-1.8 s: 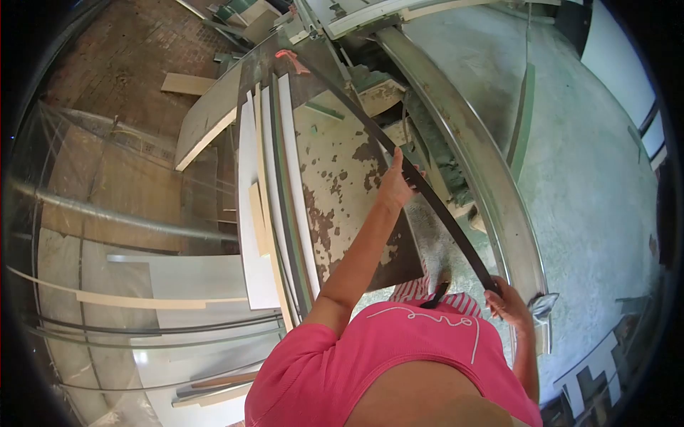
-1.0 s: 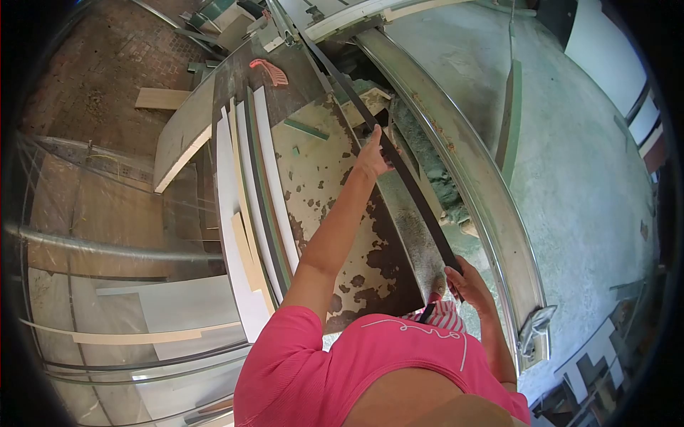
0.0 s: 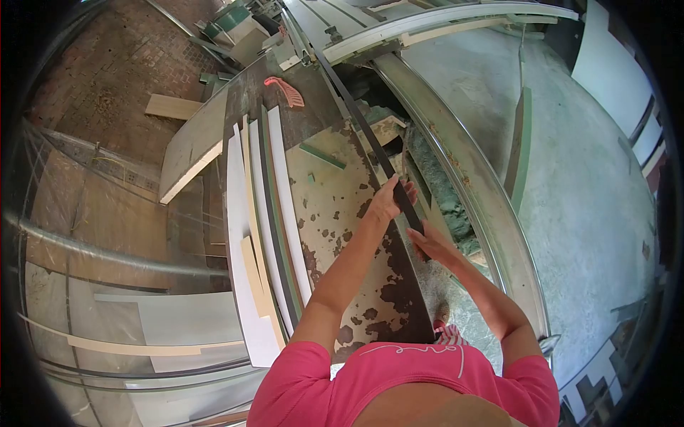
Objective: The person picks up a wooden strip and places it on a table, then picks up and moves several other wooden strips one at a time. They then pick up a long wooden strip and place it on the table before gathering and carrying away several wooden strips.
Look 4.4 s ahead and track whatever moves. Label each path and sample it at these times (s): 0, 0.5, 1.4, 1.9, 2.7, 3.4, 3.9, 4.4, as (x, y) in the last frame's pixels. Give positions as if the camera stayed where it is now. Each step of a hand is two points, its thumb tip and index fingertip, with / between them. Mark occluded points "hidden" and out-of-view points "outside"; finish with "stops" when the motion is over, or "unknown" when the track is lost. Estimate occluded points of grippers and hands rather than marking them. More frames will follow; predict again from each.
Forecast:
black-faced wooden strip: (366, 128) (367, 127) (350, 113) (339, 106) (332, 98) (328, 94) (327, 90) (328, 88)
left hand: (394, 173)/(403, 181) (383, 148)/(392, 155) (368, 154)/(372, 158) (365, 152)/(369, 152) (353, 127)/(357, 130) (349, 111)/(352, 113) (347, 101)/(349, 105) (351, 96)/(350, 102)
right hand: (410, 231)/(417, 236) (411, 227)/(420, 202) (389, 192)/(392, 170) (377, 176)/(381, 156) (365, 153)/(369, 137) (356, 138)/(363, 124) (355, 130)/(356, 116) (353, 124)/(354, 113)

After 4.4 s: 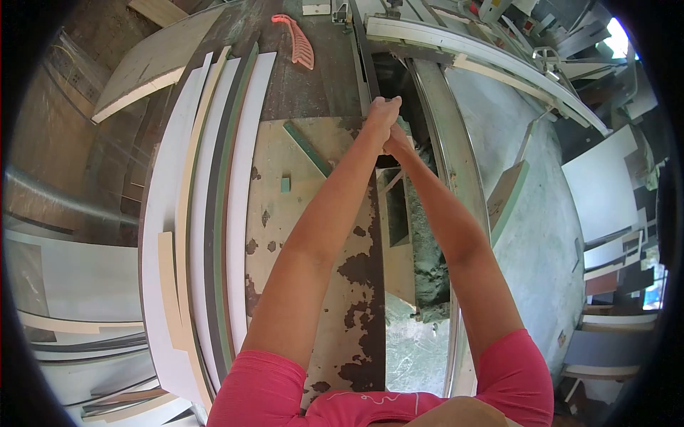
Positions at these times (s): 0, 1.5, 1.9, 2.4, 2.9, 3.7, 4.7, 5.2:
black-faced wooden strip: (369, 66) (363, 56) (361, 55) (367, 37) (395, 194) (429, 286) (198, 402) (182, 372)
left hand: (401, 97)/(388, 102) (389, 79)/(379, 89) (383, 77)/(376, 85) (348, 78)/(359, 88) (384, 183)/(389, 199) (435, 272)/(428, 293) (228, 396)/(217, 386) (209, 381)/(191, 374)
right hand: (370, 129)/(376, 113) (371, 116)/(380, 96) (372, 112)/(378, 92) (376, 90)/(383, 77) (376, 367)/(399, 329) outside/(394, 403) outside/(359, 411) outside/(357, 415)

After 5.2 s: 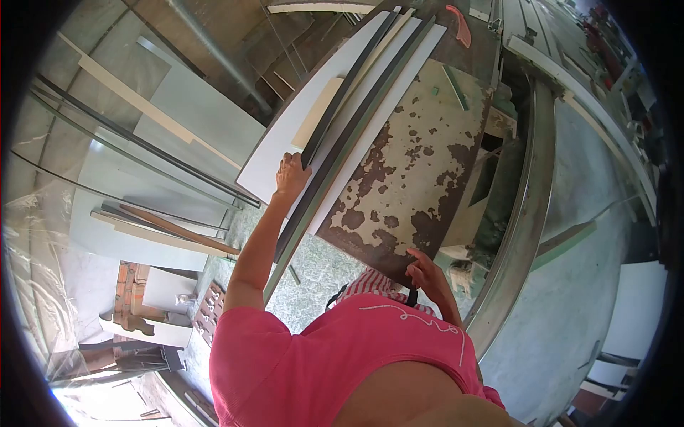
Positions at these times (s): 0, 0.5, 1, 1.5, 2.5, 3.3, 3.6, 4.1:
black-faced wooden strip: (326, 120) (349, 86) stops
brown-faced green wooden strip: (351, 152) (355, 138) (365, 154) (376, 139) (492, 204) (499, 205) (500, 201) (497, 190)
left hand: (309, 169)/(298, 158) (346, 186)/(338, 164) (356, 187)/(346, 176) (405, 117)/(400, 127) (490, 202)/(488, 211) (498, 219)/(495, 230) (497, 214)/(494, 224) (491, 210)/(490, 217)
right hand: (410, 268)/(410, 252) (412, 269)/(413, 253) (416, 272)/(418, 255) (406, 270)/(402, 249) (460, 378)/(457, 370) (431, 364)/(430, 359) (437, 359)/(433, 354) (439, 337)/(437, 331)

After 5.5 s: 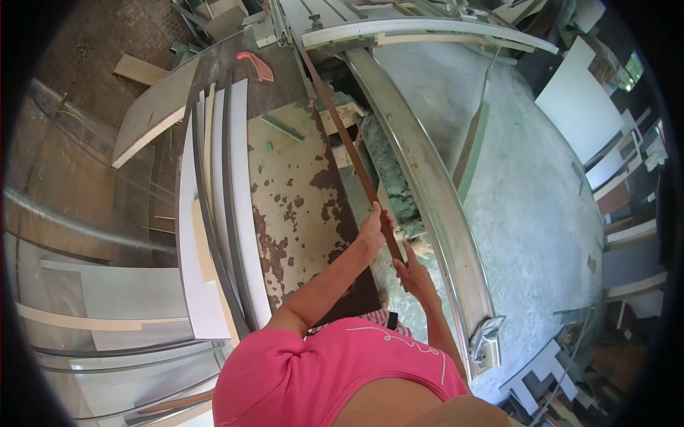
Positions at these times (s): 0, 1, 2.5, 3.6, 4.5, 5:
brown-faced green wooden strip: (349, 147) (340, 134) (328, 101) (322, 92) (317, 85) (312, 76)
left hand: (375, 201)/(386, 212) (358, 172)/(370, 181) (344, 134)/(353, 142) (334, 111)/(333, 116) (343, 122)/(332, 108) unknown
right hand: (396, 262)/(407, 244) (382, 252)/(390, 226) (365, 197)/(374, 174) (350, 169)/(357, 148) (340, 154)/(347, 134) (337, 148)/(344, 130)

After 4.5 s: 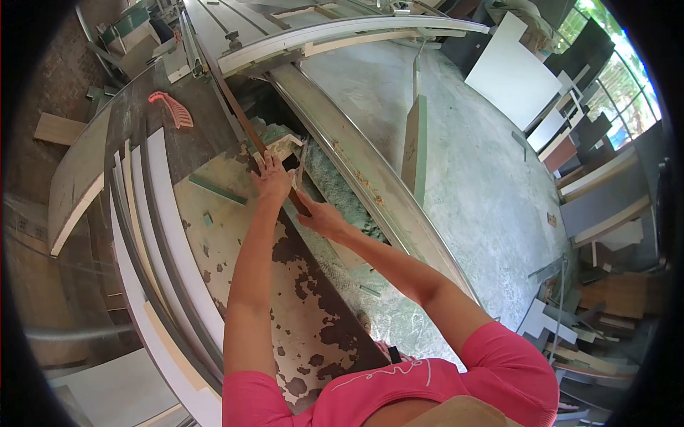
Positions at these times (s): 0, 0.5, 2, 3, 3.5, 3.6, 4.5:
brown-faced green wooden strip: (249, 130) (242, 119) (234, 118) (231, 113) (226, 113) (226, 113) (222, 107)
right hand: (299, 219)/(300, 190) (293, 210)/(294, 183) (280, 192)/(281, 165) (270, 178)/(273, 154) (263, 172)/(267, 150) (262, 170)/(265, 149) (253, 157)/(257, 137)

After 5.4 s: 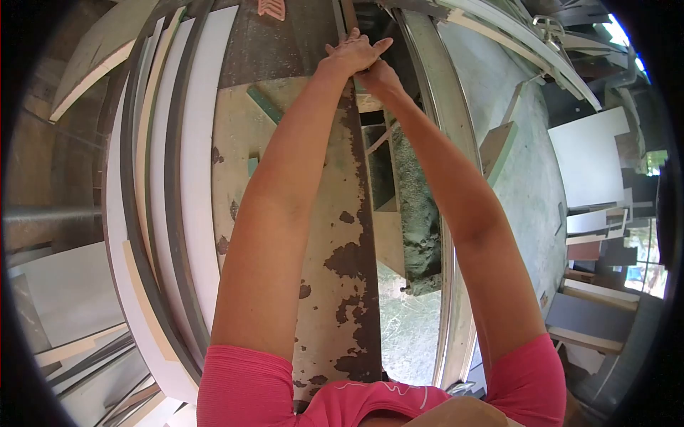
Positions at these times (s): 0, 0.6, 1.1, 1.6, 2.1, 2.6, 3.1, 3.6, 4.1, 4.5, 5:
black-faced wooden strip: (129, 197) (129, 197) (129, 197) (129, 197) (129, 197) (172, 265) (166, 260) (164, 275) (165, 291) (267, 299) (296, 337)
brown-faced green wooden strip: (349, 16) outside (373, 153) (308, 334) (196, 366) (204, 365) (182, 361) (178, 345) (198, 383) stops
left hand: (389, 43)/(363, 32) (223, 52)/(236, 58) (415, 213)/(398, 221) outside (254, 426)/(249, 421) (217, 411)/(192, 405) (216, 412)/(194, 406) outside outside outside outside
right hand: (351, 70)/(358, 64) (377, 27)/(378, 31) outside/(376, 417) outside outside outside outside outside outside outside outside

